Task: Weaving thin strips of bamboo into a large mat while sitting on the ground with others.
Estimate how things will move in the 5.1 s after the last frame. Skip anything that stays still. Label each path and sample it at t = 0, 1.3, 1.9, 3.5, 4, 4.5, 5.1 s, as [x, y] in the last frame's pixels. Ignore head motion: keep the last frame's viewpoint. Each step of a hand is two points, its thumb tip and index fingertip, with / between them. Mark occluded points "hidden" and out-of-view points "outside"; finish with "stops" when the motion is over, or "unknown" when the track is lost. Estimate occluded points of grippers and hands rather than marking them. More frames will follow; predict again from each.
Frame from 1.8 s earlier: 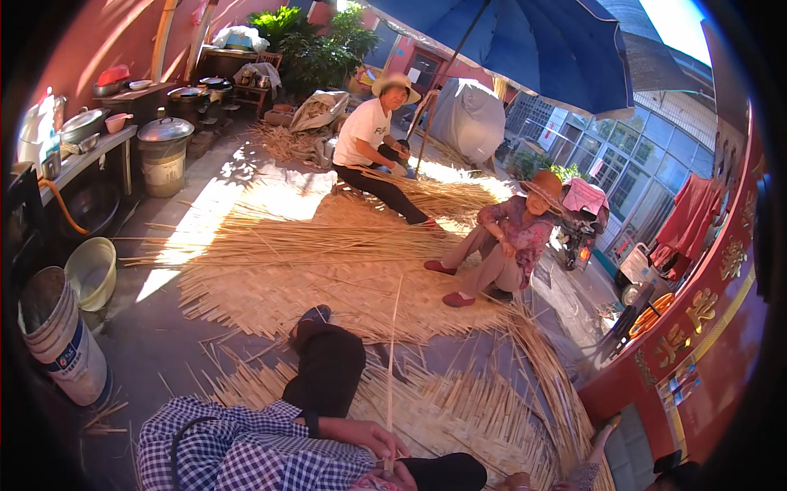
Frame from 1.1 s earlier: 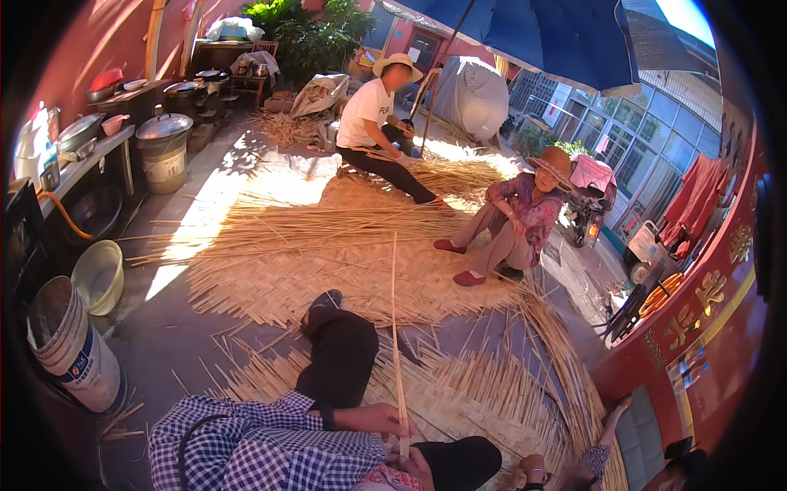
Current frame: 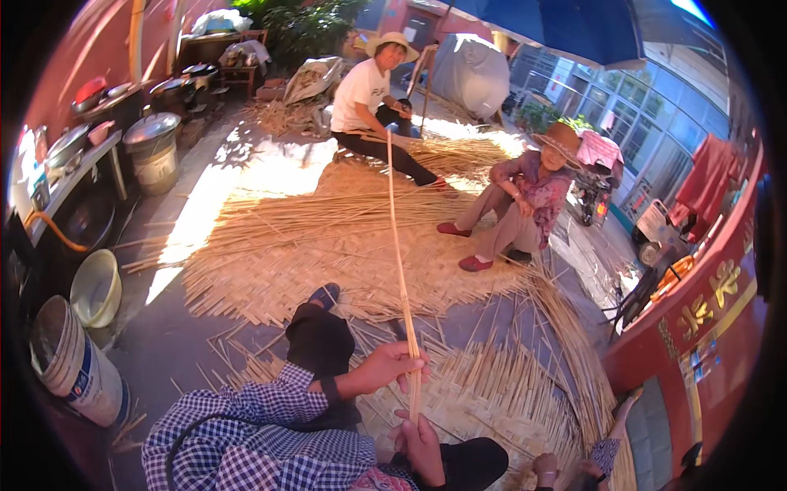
long thin bamboo strip: [403, 295] [420, 331] [514, 379] [505, 432] [517, 442] [516, 427] [523, 425]
left hand: [422, 365]/[427, 361] [426, 446]/[448, 426] [469, 362]/[476, 355] [385, 231]/[393, 239] [396, 233]/[404, 249] [471, 433]/[460, 432] [446, 440]/[435, 441]
right hand: [409, 425]/[405, 411] [417, 453]/[409, 443] [437, 466]/[453, 453] [501, 460]/[507, 453] [501, 466]/[508, 461] stops

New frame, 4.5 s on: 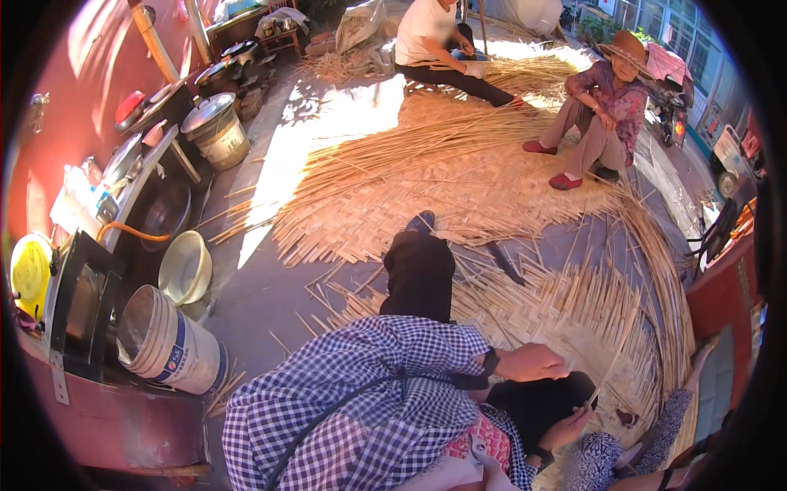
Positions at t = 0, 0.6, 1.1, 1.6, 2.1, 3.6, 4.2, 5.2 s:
long thin bamboo strip: [605, 374] [612, 373] [611, 374] [551, 354] [570, 340] [589, 352] [585, 363] [571, 389]
left hand: [566, 373]/[555, 372] [540, 379]/[529, 379] [540, 381]/[526, 383] [561, 369]/[563, 370] [534, 302]/[535, 299] [566, 138]/[561, 133] [609, 144]/[604, 130] [594, 112]/[594, 106]
right hand: [585, 410]/[588, 404] [583, 414]/[586, 407] [582, 415]/[585, 409] [563, 410]/[568, 402] [613, 391]/[616, 398] [583, 389]/[581, 392] [582, 391]/[579, 394] [572, 391]/[571, 392]

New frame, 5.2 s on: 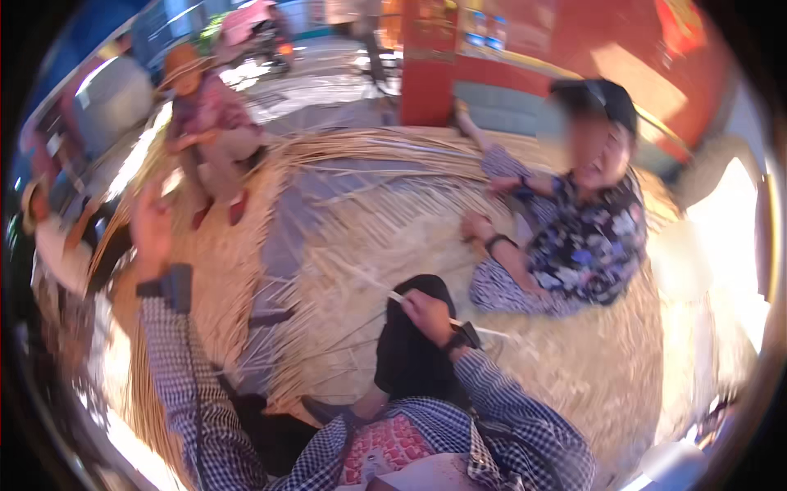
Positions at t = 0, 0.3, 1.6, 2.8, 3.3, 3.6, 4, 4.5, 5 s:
long thin bamboo strip: [412, 304] [418, 303] [417, 302] [392, 304] [392, 304] [392, 304] [379, 298] [356, 321] [244, 356]
left hand: [160, 174]/[162, 164] [226, 188]/[222, 178] [428, 369]/[435, 364] [380, 321]/[383, 314] [379, 325]/[381, 321] [375, 325]/[378, 321] [381, 322]/[375, 312] [383, 319]/[390, 314] [264, 325]/[268, 312]
right hand: [414, 304]/[416, 304] [414, 305]/[416, 303] [412, 300]/[415, 298] [411, 311]/[413, 308] [411, 312]/[412, 310] [413, 311]/[414, 310] [409, 307]/[408, 306] [403, 321]/[403, 319] [312, 318]/[297, 297]

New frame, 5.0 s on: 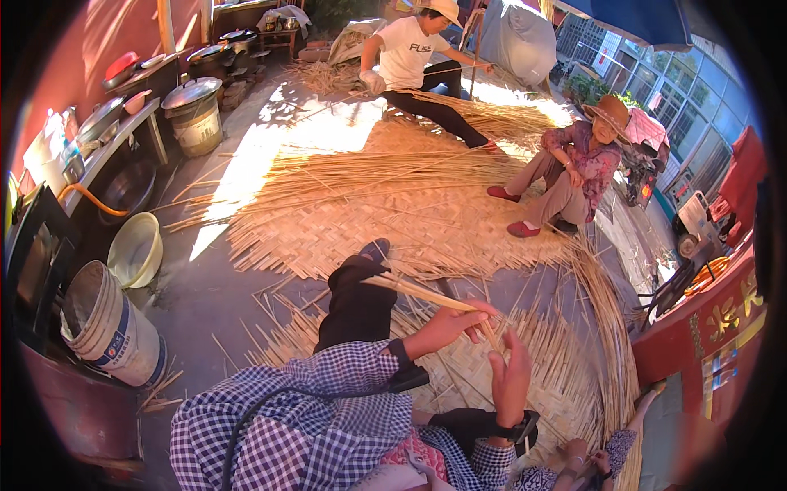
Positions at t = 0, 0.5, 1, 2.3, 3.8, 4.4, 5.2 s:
long thin bamboo strip: [445, 302] [447, 313] [428, 188] [418, 211] [521, 302] [527, 314] [518, 328]
left hand: [484, 315]/[494, 314] [472, 319]/[482, 315] [389, 193]/[394, 184] [389, 217]/[392, 208] [517, 294]/[521, 290] [517, 306]/[522, 302] [476, 311]/[479, 308]
right hand: [507, 356]/[522, 338] [507, 377]/[510, 371] [554, 408]/[560, 403] [522, 422]/[524, 417] [535, 427]/[541, 424] [530, 431]/[532, 427] unknown

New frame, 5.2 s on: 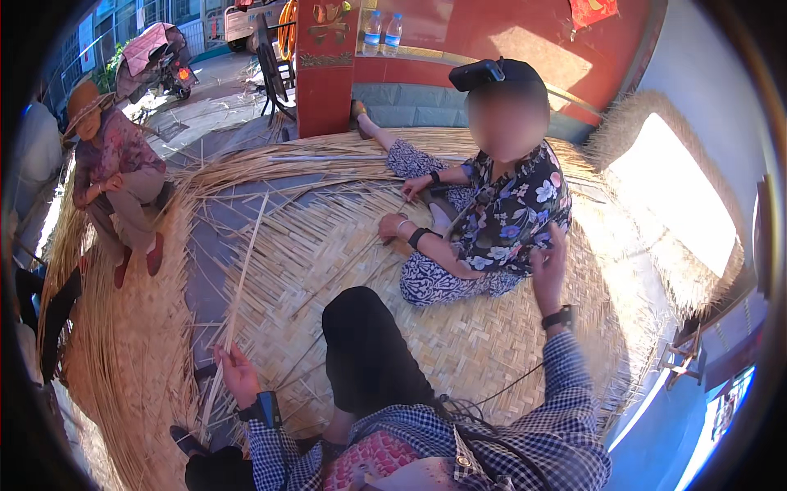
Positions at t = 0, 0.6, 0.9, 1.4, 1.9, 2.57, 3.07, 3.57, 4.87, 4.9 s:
long thin bamboo strip: [237, 301] [233, 313] [229, 309] [237, 352] [222, 385] [204, 340] [224, 305] [294, 297] [318, 280] [317, 279]
left hand: [218, 355]/[216, 346] [217, 353]/[216, 345] [214, 355]/[213, 346] [218, 376]/[213, 364] [215, 383]/[210, 371] unknown
right hand: [542, 250]/[557, 228] [613, 207]/[629, 190] [594, 193]/[608, 173] [344, 314]/[334, 308] [336, 331]/[328, 331] [260, 325]/[249, 323] [288, 302]/[281, 301] [343, 294]/[334, 290] [347, 289]/[344, 287] [348, 289]/[344, 287]

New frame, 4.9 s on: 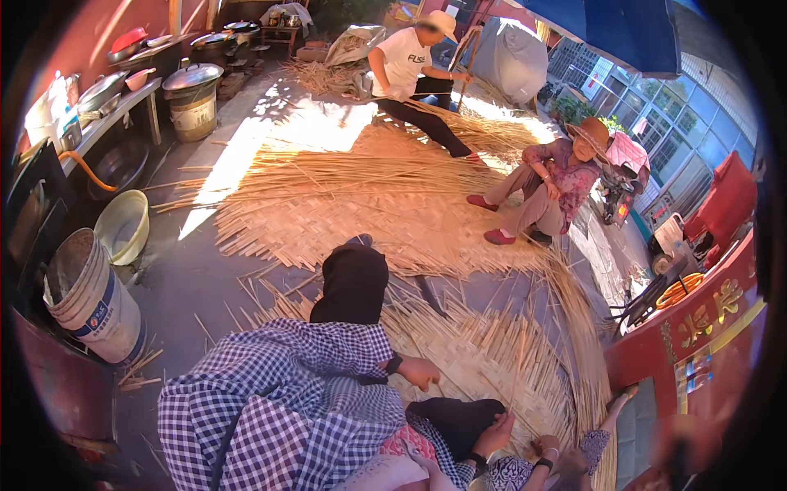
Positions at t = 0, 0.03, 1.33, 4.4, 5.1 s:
left hand: [428, 391]/[442, 382] [435, 383]/[445, 369] [446, 357]/[436, 358] [482, 237]/[492, 197] [478, 317]/[477, 300]

